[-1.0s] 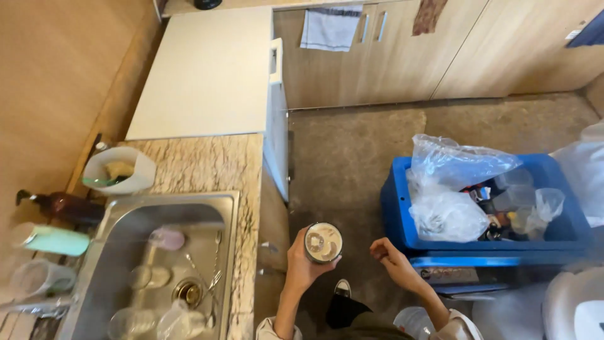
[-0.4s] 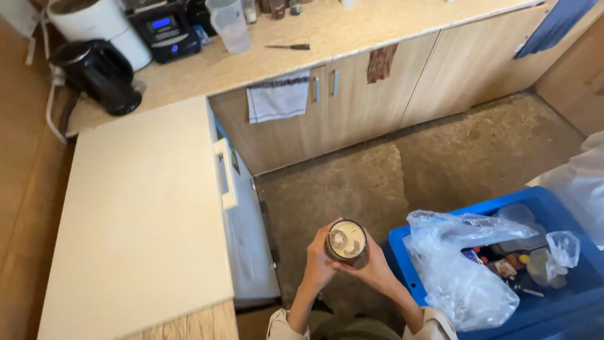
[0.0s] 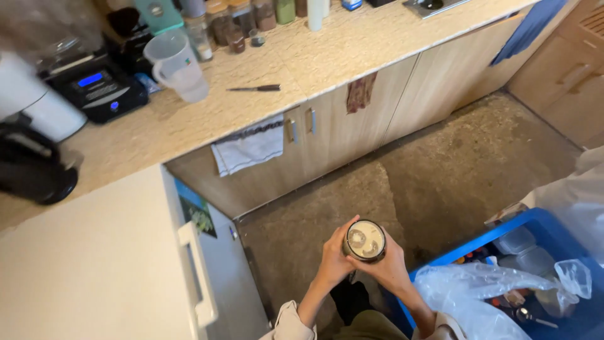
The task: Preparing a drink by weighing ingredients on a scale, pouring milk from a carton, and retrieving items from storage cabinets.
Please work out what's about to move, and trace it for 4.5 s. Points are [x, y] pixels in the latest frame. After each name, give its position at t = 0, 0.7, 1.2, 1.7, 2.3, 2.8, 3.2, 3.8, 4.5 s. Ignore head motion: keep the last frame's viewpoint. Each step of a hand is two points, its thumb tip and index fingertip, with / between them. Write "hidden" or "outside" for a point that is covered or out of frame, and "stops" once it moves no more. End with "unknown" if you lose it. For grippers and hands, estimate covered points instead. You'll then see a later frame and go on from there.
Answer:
glass of iced coffee: [364, 242] [409, 112] [497, 58] [601, 8] outside outside outside outside hidden
left hand: [370, 252]/[357, 219] [403, 125]/[409, 102] [459, 74]/[450, 81] [506, 25]/[505, 27] outside outside outside outside [512, 7]/[515, 12]
right hand: [348, 257]/[365, 225] [394, 112]/[417, 102] [476, 60]/[505, 55] [577, 12]/outside outside outside outside outside outside

